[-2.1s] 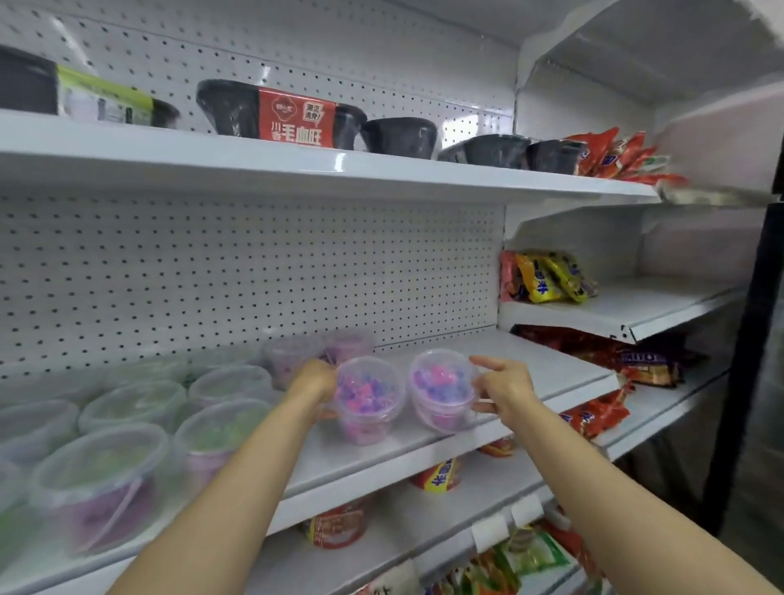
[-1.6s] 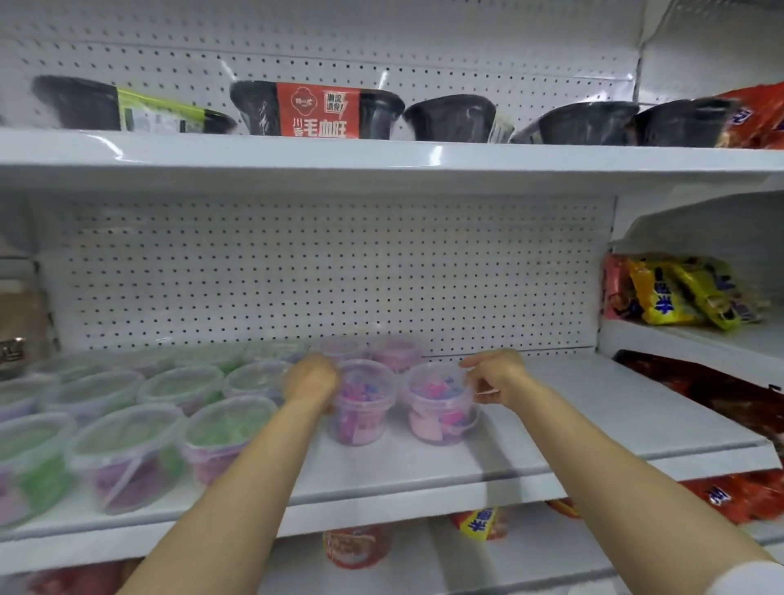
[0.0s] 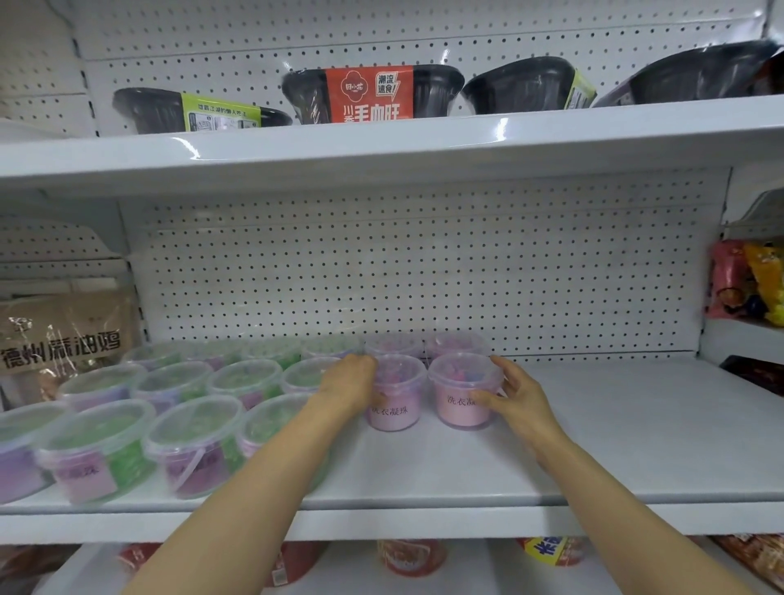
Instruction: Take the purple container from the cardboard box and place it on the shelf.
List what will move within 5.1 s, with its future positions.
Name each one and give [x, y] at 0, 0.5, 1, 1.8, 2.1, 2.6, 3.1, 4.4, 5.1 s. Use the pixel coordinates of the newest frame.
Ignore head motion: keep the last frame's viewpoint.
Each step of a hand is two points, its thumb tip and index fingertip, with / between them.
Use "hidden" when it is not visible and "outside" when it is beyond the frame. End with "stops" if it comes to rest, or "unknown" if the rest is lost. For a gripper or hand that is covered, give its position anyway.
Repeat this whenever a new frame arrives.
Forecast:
purple laundry pod tub: [396, 391] [396, 391] [396, 392] [394, 392] [393, 392] [390, 393] [370, 400] [370, 400] hidden
left hand: [379, 391]/[369, 375] [380, 393]/[371, 375] [377, 390]/[369, 375] [371, 384]/[371, 372] [371, 384]/[371, 371] [373, 392]/[373, 375] [400, 439]/[420, 344] outside outside
right hand: [471, 395]/[489, 357] [470, 394]/[488, 357] [471, 393]/[489, 355] [471, 393]/[496, 356] [470, 395]/[485, 362] [471, 395]/[493, 359] [464, 448]/[503, 356] unknown

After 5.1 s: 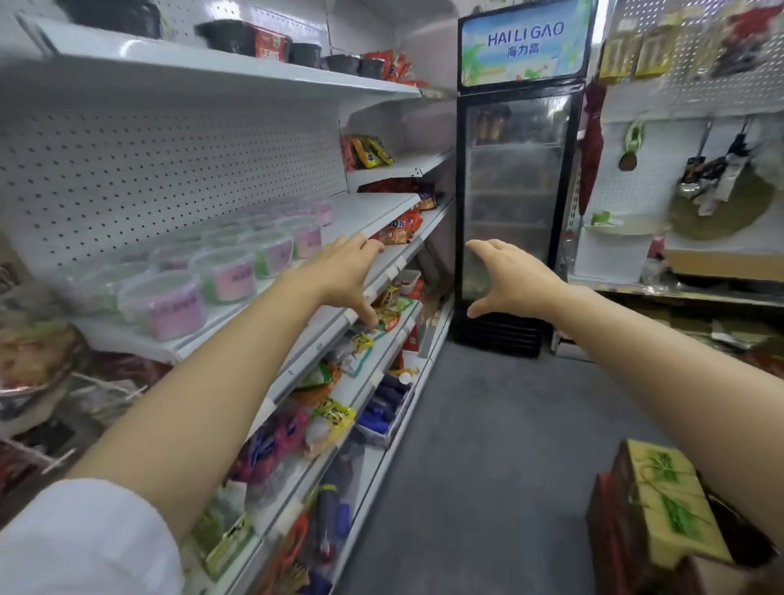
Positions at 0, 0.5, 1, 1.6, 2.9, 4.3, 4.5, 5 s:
purple laundry pod tub: hidden outside outside outside outside [389, 487] [409, 433] [409, 318]
purple laundry pod tub: hidden outside outside outside outside [498, 510] [510, 446] [479, 317]
left hand: [379, 326]/[378, 247] outside/[308, 440] outside outside outside [349, 481]/[359, 452] [383, 431]/[381, 403] [384, 312]/[382, 300]
right hand: [463, 316]/[469, 249] [522, 537]/[526, 417] outside outside outside [538, 503]/[531, 462] [543, 446]/[540, 407] [504, 318]/[505, 297]

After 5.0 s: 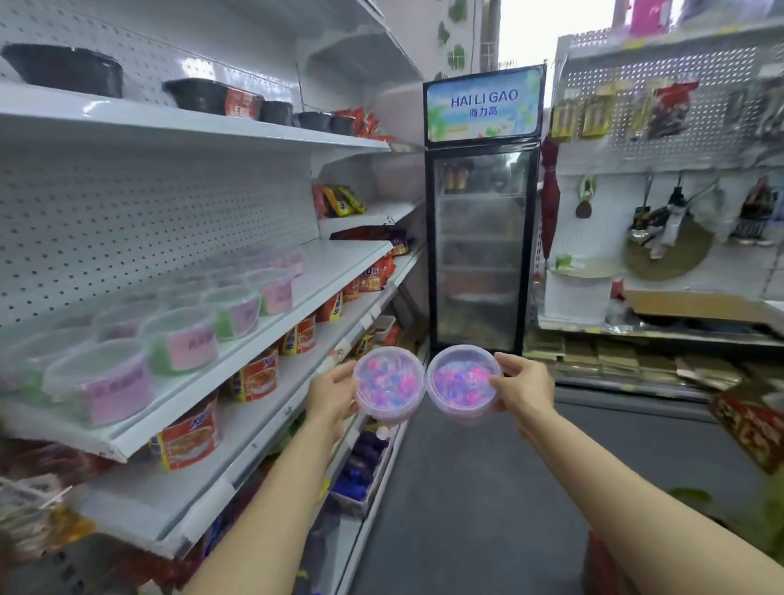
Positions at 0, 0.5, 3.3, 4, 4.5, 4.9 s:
purple laundry pod tub: [388, 384] [394, 317] [339, 242] [338, 247] [330, 259] [318, 263]
purple laundry pod tub: [464, 383] [449, 316] [343, 245] [346, 246] [340, 256] [332, 258]
left hand: [361, 380]/[358, 364] [374, 320]/[371, 306] [304, 249]/[308, 246] [305, 250]/[303, 253] [289, 262]/[290, 258] [274, 264]/[271, 268]
right hand: [490, 382]/[489, 358] [468, 320]/[469, 301] [342, 234]/[336, 232] [347, 237]/[340, 236] [345, 246]/[335, 246] [337, 249]/[332, 250]

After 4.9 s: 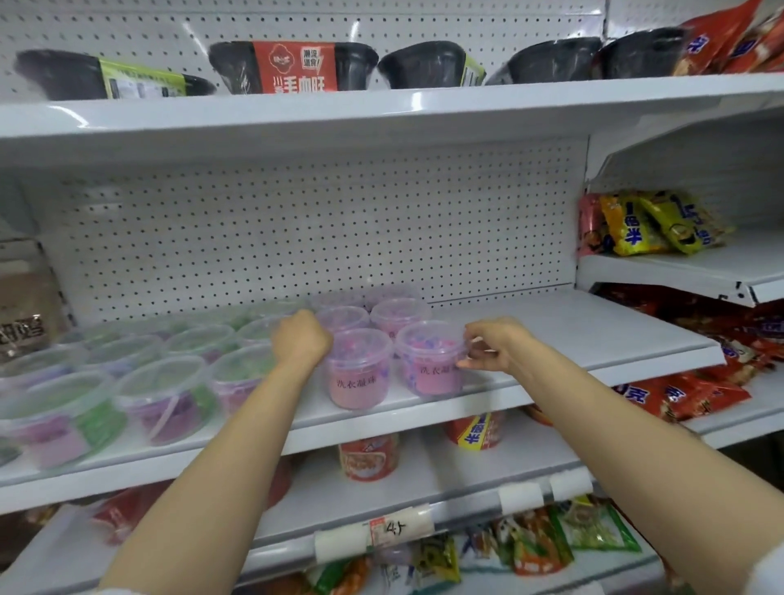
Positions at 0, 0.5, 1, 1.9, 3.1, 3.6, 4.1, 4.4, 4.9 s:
purple laundry pod tub: [359, 367] [353, 368] [347, 369] [344, 369] [331, 361] stops
left hand: [311, 337]/[314, 341] [384, 402]/[314, 378] [370, 397]/[308, 374] [363, 398]/[308, 373] [366, 389]/[316, 317] [432, 392]/[409, 301] [405, 402]/[408, 309] [363, 422]/[386, 315] [234, 544]/[292, 382]
right hand: [462, 341]/[461, 336] [430, 393]/[477, 346] [415, 389]/[449, 351] [415, 388]/[444, 350] [459, 373]/[493, 314] [512, 380]/[541, 302] [482, 411]/[527, 326] [430, 464]/[498, 360] outside/[380, 505]

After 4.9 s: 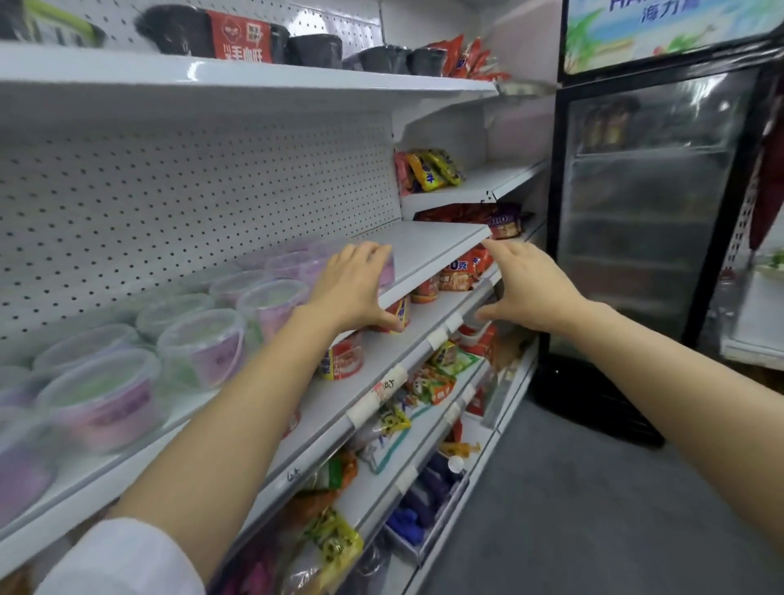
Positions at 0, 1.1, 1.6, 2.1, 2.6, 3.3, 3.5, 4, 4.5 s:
left hand: [407, 327]/[390, 246] outside outside outside outside outside outside outside outside
right hand: [469, 319]/[485, 247] outside outside unknown

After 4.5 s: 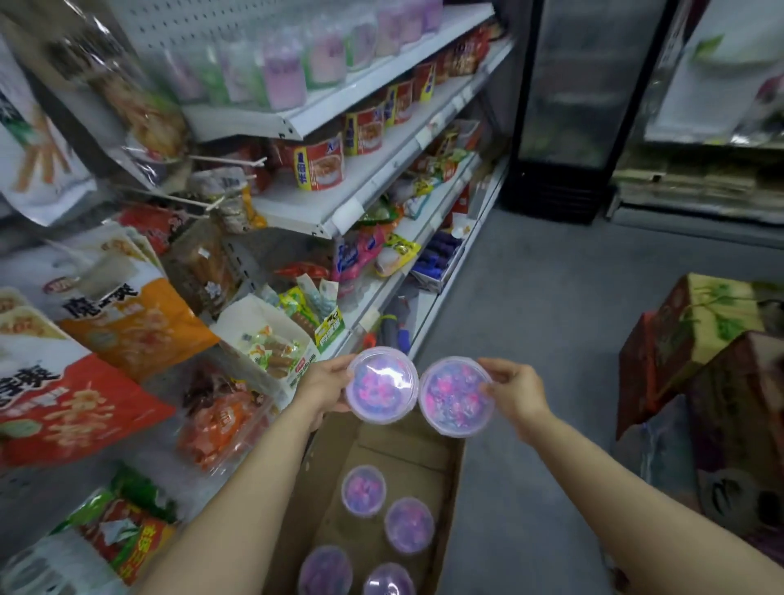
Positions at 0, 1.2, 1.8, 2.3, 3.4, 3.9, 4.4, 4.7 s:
purple laundry pod tub: [381, 385] [477, 138] [481, 40] [533, 8] outside outside outside outside
purple laundry pod tub: [457, 396] [549, 150] [539, 51] [581, 11] outside outside outside outside
left hand: [354, 372]/[360, 358] [445, 156]/[445, 139] [453, 62]/[454, 51] [496, 34]/[498, 25] outside outside outside/[387, 6] outside/[394, 1]
right hand: [483, 391]/[480, 367] [570, 160]/[564, 134] [557, 66]/[555, 44] [588, 24]/[585, 10] outside outside outside outside

